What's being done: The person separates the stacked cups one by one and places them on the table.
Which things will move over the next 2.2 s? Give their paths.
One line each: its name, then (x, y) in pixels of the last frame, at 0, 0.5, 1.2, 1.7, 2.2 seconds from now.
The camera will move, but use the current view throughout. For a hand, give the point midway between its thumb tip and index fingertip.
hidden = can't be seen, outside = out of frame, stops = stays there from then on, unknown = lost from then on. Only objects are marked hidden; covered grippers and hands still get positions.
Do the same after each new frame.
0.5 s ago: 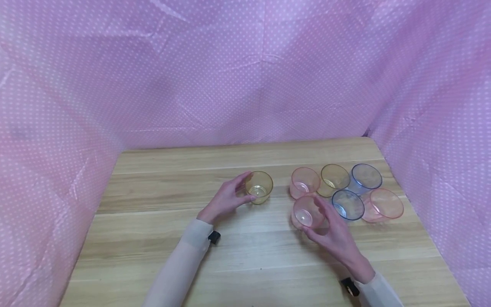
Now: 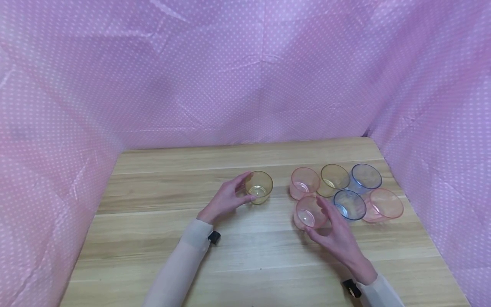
yellow translucent cup: (259, 187) (259, 187) (259, 186) (267, 184) (276, 184)
left hand: (252, 186) (252, 186) (254, 187) (263, 185) (273, 185)
right hand: (312, 215) (314, 215) (320, 202) (329, 188) (329, 186)

